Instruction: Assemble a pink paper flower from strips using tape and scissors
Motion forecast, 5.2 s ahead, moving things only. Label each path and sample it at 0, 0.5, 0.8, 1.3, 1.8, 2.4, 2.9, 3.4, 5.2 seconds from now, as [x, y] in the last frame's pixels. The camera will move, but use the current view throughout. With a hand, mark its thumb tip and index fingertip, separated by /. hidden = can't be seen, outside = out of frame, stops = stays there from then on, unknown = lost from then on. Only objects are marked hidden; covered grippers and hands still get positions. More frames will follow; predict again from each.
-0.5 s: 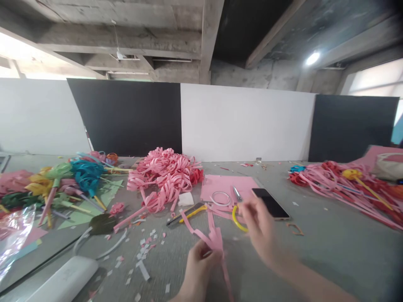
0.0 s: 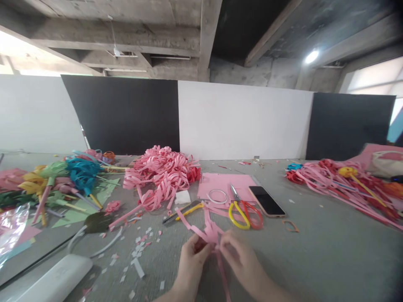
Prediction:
pink paper strip flower: [211, 234] [213, 232] [216, 229] [217, 228] [216, 230] [216, 231] [216, 231] [211, 233] [216, 231]
pink paper strip: [224, 273] [225, 275] [220, 263] stops
left hand: [216, 244]/[216, 240] [216, 241]/[218, 236] [215, 238]/[216, 237] [213, 241]/[210, 245] [216, 245]/[216, 256] [216, 245]/[218, 258] [215, 248]/[219, 256] [216, 252]/[224, 263] [165, 223]/[157, 230]
right hand: [223, 246]/[221, 252] [221, 246]/[219, 253] [222, 245]/[219, 251] [223, 243]/[220, 249] [222, 247]/[219, 251] [223, 248]/[220, 252] [222, 249]/[220, 253] [222, 254]/[221, 260] [222, 245]/[220, 250]

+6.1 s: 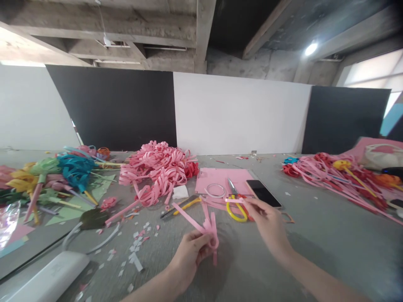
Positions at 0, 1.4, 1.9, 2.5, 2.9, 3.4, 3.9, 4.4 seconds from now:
pink paper strip flower: [211, 235] [214, 238] [213, 237] [211, 239] [201, 214] [208, 230] [216, 242] [218, 244]
pink paper strip: [242, 201] [244, 226] [244, 226] [235, 221] [211, 242] [179, 243] hidden hidden
left hand: [215, 234]/[216, 239] [217, 236]/[219, 246] [219, 238]/[221, 249] [218, 244]/[217, 252] [206, 217]/[205, 221] [220, 234]/[218, 234] [226, 248]/[223, 258] [226, 252]/[224, 259]
right hand: [245, 202]/[242, 202] [223, 235]/[223, 237] [223, 237]/[222, 241] [228, 232]/[224, 222] [243, 211]/[239, 200] [229, 207]/[227, 204] [208, 202]/[209, 201] [211, 195]/[210, 192]

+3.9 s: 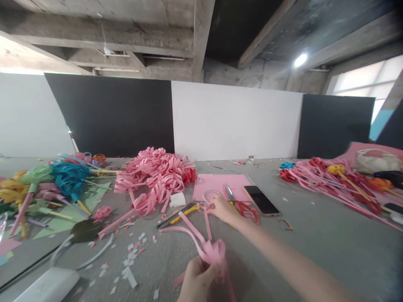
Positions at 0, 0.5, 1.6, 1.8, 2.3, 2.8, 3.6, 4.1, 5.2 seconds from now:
pink paper strip flower: [214, 253] [215, 256] [215, 257] [215, 257] [213, 253] [207, 247] [212, 252] [216, 270] [216, 270]
pink paper strip: [208, 206] [209, 207] [222, 187] [224, 179] [225, 193] [217, 211] [217, 211] [217, 211] [224, 211]
left hand: [225, 260]/[222, 271] [225, 263]/[223, 271] [226, 263]/[228, 258] [227, 263]/[228, 252] [224, 258]/[225, 247] [217, 252]/[216, 241] [218, 269]/[216, 257] [213, 236]/[206, 246] [233, 225]/[233, 224]
right hand: [206, 210]/[208, 209] [209, 203]/[209, 200] [220, 176]/[222, 181] [224, 168]/[225, 173] [225, 191]/[219, 189] [236, 230]/[237, 229] [237, 227]/[237, 230] [239, 220]/[241, 224] [237, 214]/[239, 218]

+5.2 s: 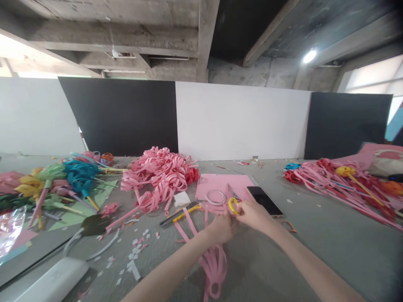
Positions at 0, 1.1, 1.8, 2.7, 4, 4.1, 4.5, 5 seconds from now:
pink paper strip flower: [215, 270] [215, 270] [215, 270] [215, 270] [215, 270] [215, 270] [215, 270] [220, 249]
pink paper strip: [225, 211] [246, 229] [243, 219] [243, 220] [242, 221] [242, 222] [241, 219] [238, 222]
left hand: [234, 225]/[235, 223] [208, 239]/[213, 245] [209, 237]/[213, 246] [207, 244]/[216, 243] unknown
right hand: [238, 213]/[241, 218] [218, 241]/[214, 240] [220, 237]/[216, 239] [219, 241]/[214, 246] [223, 230]/[223, 237] [223, 231]/[223, 237] [226, 228]/[223, 230] [226, 227]/[222, 227]

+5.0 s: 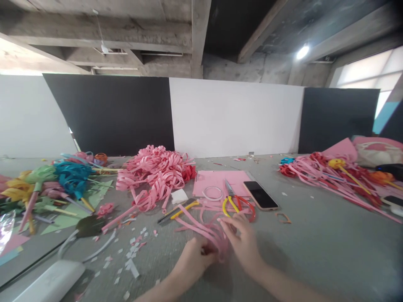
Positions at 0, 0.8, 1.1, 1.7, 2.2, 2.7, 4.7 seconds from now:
pink paper strip flower: [217, 242] [215, 238] [201, 227] [200, 230] [201, 230] [182, 217] [212, 256]
pink paper strip: [236, 216] [236, 215] [233, 215] [232, 221] [232, 223] [211, 212] hidden
pink paper strip: hidden hidden [212, 208] [212, 208] [212, 208] hidden [217, 183]
left hand: [216, 257]/[219, 260] [221, 253]/[226, 254] [209, 239]/[210, 235] [209, 241]/[213, 231] [210, 240]/[215, 231] [196, 219]/[199, 215] [236, 268]/[232, 261]
right hand: [223, 222]/[219, 222] [228, 219]/[223, 218] [224, 224]/[222, 219] [218, 231]/[217, 233] [217, 234]/[216, 236] [223, 223]/[221, 213] [212, 159]/[212, 163]

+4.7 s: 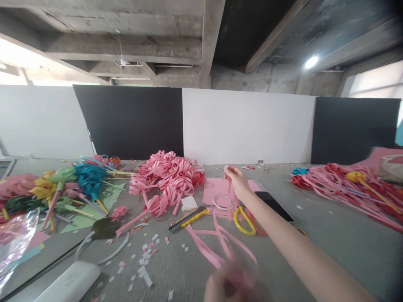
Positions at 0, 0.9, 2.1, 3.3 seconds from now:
pink paper strip flower: [233, 268] [218, 240] [222, 236] [219, 237]
pink paper strip: [230, 191] [248, 230] [248, 229] [252, 231]
left hand: [253, 284]/[247, 276] [223, 242]/[222, 239] [223, 247]/[225, 248] [224, 252]/[230, 254]
right hand: [225, 166]/[225, 170] [229, 250]/[226, 258] [229, 248]/[226, 255] [230, 252]/[229, 261]

